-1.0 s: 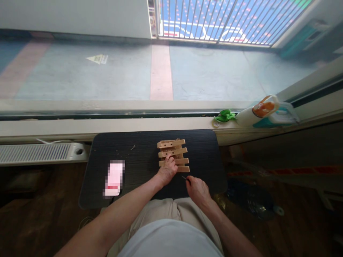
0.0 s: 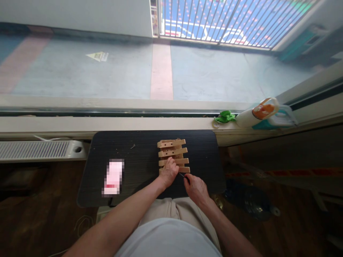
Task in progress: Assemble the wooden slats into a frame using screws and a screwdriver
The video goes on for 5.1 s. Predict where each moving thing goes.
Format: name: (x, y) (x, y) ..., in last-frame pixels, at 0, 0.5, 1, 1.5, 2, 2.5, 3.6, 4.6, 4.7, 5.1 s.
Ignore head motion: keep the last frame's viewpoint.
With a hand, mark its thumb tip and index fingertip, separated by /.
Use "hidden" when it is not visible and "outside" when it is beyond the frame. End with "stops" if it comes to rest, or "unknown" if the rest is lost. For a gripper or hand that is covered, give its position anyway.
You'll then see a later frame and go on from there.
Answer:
wooden slat with holes: (180, 170) (180, 170) (179, 169) (178, 169) (177, 170) stops
left hand: (177, 168)/(177, 171) (178, 168)/(177, 171) (177, 168)/(176, 171) (176, 169)/(176, 171) (173, 170)/(176, 170) (163, 175)/(161, 169) (161, 170)/(163, 167) (170, 166)/(171, 167) (170, 166)/(170, 167) (173, 168)/(173, 169)
right hand: (186, 179)/(185, 178) (186, 179)/(184, 177) (184, 177)/(182, 175) (183, 174)/(181, 177) (183, 173)/(181, 176) (180, 170)/(180, 174) (178, 170)/(179, 172) stops

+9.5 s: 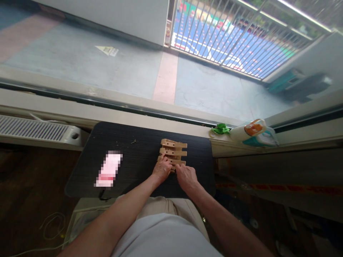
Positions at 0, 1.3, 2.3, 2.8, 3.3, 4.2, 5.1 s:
left hand: (171, 168)/(171, 169) (172, 167)/(172, 169) (171, 167)/(172, 167) (167, 166)/(167, 167) (157, 167)/(160, 160) (156, 170)/(156, 164) (168, 169)/(170, 170)

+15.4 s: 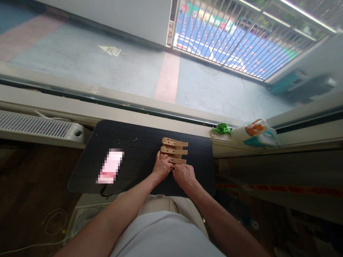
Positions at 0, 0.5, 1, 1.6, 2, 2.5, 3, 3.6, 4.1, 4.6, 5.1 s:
left hand: (173, 167)/(172, 168) (172, 167)/(172, 168) (172, 167)/(172, 168) (172, 167)/(172, 168) (172, 167)/(172, 168) (172, 167)/(172, 168) (172, 166)/(172, 168) (172, 166)/(172, 168) (169, 167)/(173, 164) (159, 172)/(160, 164) (161, 171)/(163, 166)
right hand: (176, 169)/(176, 173) (176, 169)/(174, 172) (175, 168)/(175, 172) (177, 169)/(176, 173) (176, 169)/(174, 172) (175, 170)/(176, 172) (175, 169)/(176, 174) (176, 169)/(175, 172) (178, 171)/(179, 173) (183, 172)/(183, 174) (182, 173)/(182, 174)

